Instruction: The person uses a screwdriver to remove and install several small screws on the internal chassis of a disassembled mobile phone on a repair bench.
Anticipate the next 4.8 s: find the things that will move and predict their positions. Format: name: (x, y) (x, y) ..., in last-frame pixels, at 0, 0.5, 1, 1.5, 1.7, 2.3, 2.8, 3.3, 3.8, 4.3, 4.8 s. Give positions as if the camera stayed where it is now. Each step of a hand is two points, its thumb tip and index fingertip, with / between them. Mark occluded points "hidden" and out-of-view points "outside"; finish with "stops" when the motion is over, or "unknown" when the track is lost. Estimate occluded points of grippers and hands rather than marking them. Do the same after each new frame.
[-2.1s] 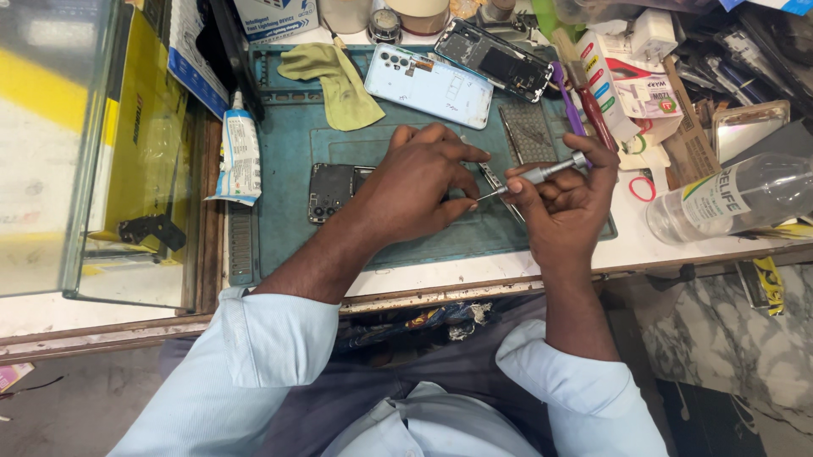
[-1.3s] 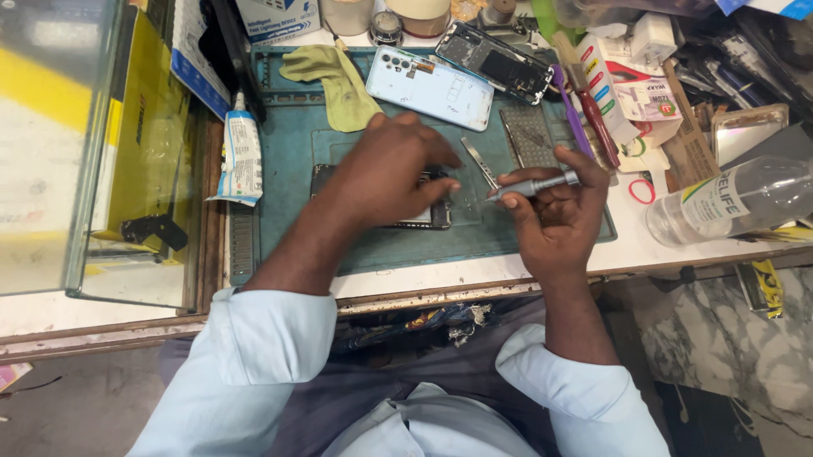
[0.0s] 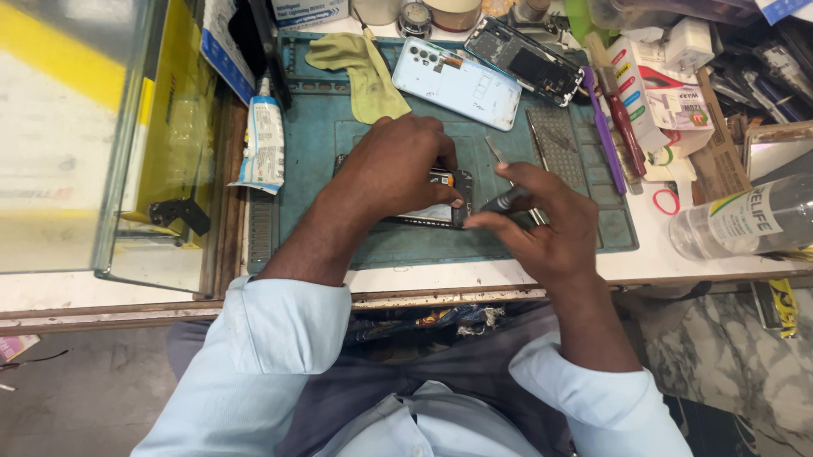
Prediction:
grey precision screwdriver: (503, 202) (507, 200) (497, 202) (498, 200) (493, 201) (515, 193) (544, 193) (546, 191) (540, 186) (537, 189) (534, 191)
left hand: (450, 204)/(445, 172) (455, 204)/(447, 171) (453, 201)/(447, 170) (453, 202)/(447, 170) (457, 196)/(445, 170) (452, 207)/(443, 175) (458, 207)/(442, 173) (466, 204)/(464, 166) (467, 212)/(470, 203) (466, 211)/(469, 208) (474, 211)/(478, 207)
right hand: (473, 220)/(496, 161) (479, 214)/(513, 161) (475, 212)/(499, 159) (477, 216)/(507, 159) (476, 217)/(487, 167) (499, 215)/(542, 160) (521, 207)/(574, 152) (526, 199)/(587, 150) (515, 195)/(582, 149) (512, 200)/(578, 157) (512, 201)/(574, 163)

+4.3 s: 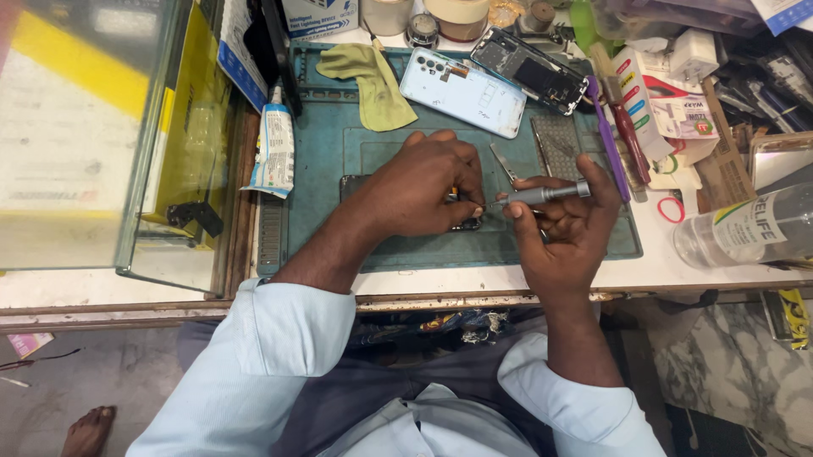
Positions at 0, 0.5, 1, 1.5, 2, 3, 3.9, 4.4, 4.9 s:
grey precision screwdriver: (540, 196) (538, 198) (538, 198) (540, 199) (551, 199) (522, 209) (498, 208) stops
left hand: (470, 217)/(473, 214) (478, 217)/(482, 213) (471, 216)/(471, 210) (477, 215)/(482, 210) (486, 208)/(481, 210) (459, 206)/(452, 173) (463, 204)/(446, 173) stops
right hand: (515, 207)/(581, 165) (516, 208)/(577, 171) (517, 208)/(578, 166) (519, 208)/(581, 168) (530, 206)/(595, 176) (504, 220)/(560, 166) (470, 221)/(495, 169) (472, 215)/(504, 163) (480, 222)/(509, 171)

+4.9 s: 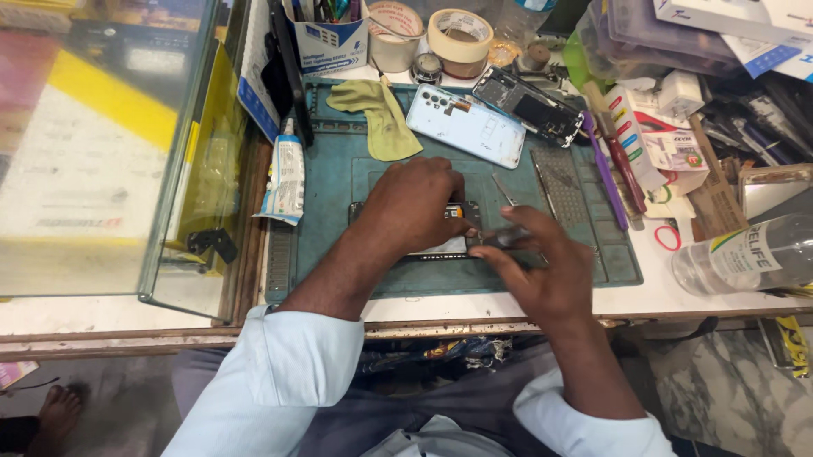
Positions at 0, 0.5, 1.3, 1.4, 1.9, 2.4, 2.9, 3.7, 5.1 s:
grey precision screwdriver: (506, 236) (496, 236) (581, 198) (562, 206) (556, 208) (543, 219) (553, 216) (547, 218) (495, 172)
left hand: (466, 233)/(450, 206) (463, 230)/(451, 206) (469, 239)/(450, 208) (469, 238)/(451, 208) (469, 239)/(455, 204) (483, 235)/(478, 224) (487, 230)/(486, 223) (483, 231)/(482, 226) (463, 244)/(447, 207)
right hand: (483, 249)/(512, 200) (483, 250)/(503, 199) (557, 199)/(614, 158) (544, 208)/(592, 162) (534, 214)/(576, 170) (523, 225)/(576, 185) (535, 220)/(593, 180) (528, 224)/(581, 181) (482, 188)/(489, 137)

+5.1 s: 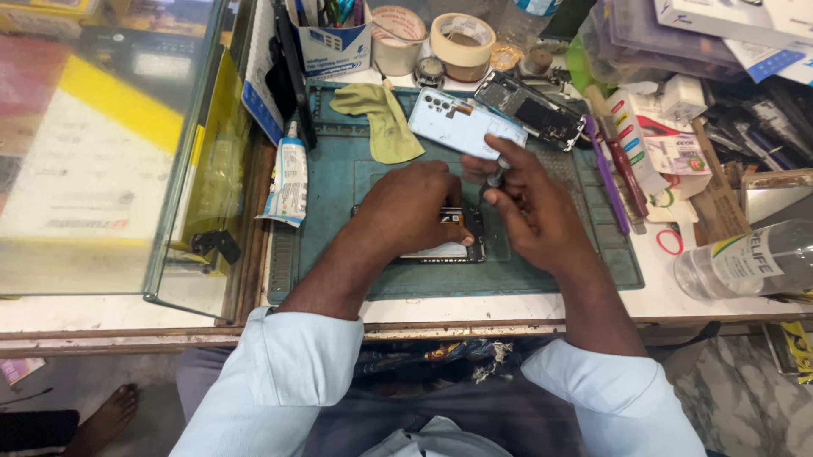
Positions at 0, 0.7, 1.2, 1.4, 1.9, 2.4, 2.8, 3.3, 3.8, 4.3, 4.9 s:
grey precision screwdriver: (495, 175) (504, 177) (502, 177) (506, 185) (509, 182) (509, 186) (510, 184) (512, 184) (514, 184) (530, 186) (540, 189)
left hand: (464, 247)/(448, 209) (463, 248)/(449, 211) (464, 248)/(449, 211) (463, 249)/(448, 213) (420, 112)/(427, 131) (351, 68)/(385, 105) (353, 67)/(387, 104) (399, 185)/(390, 175) (393, 281)/(357, 182) (383, 281)/(349, 169) (384, 282)/(350, 172)
right hand: (482, 191)/(490, 141) (492, 196)/(507, 144) (487, 197)/(507, 139) (490, 200)/(511, 141) (491, 199)/(522, 135) (494, 196)/(526, 136) (497, 195)/(529, 135) (500, 196)/(531, 135) (499, 197)/(529, 135) (509, 194)/(545, 145) (517, 196)/(562, 152)

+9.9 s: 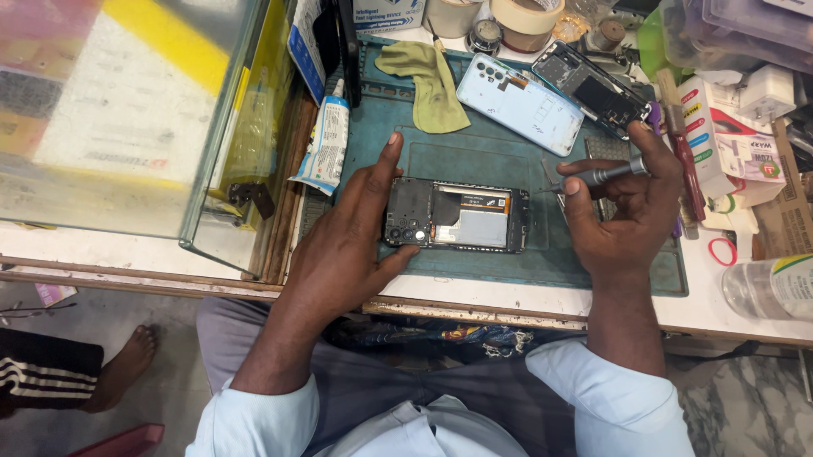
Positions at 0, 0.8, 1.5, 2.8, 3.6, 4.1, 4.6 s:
grey precision screwdriver: (594, 176) (593, 177) (598, 176) (570, 171) (560, 178) stops
left hand: (413, 253)/(387, 134) (412, 255)/(390, 136) (411, 256)/(404, 149) (426, 259)/(409, 173) (425, 256)/(408, 182) stops
right hand: (573, 179)/(636, 137) (571, 179)/(634, 136) (570, 180)/(633, 135) (549, 181)/(597, 126) (545, 190)/(583, 135) (544, 190)/(578, 137) (543, 189)/(573, 142)

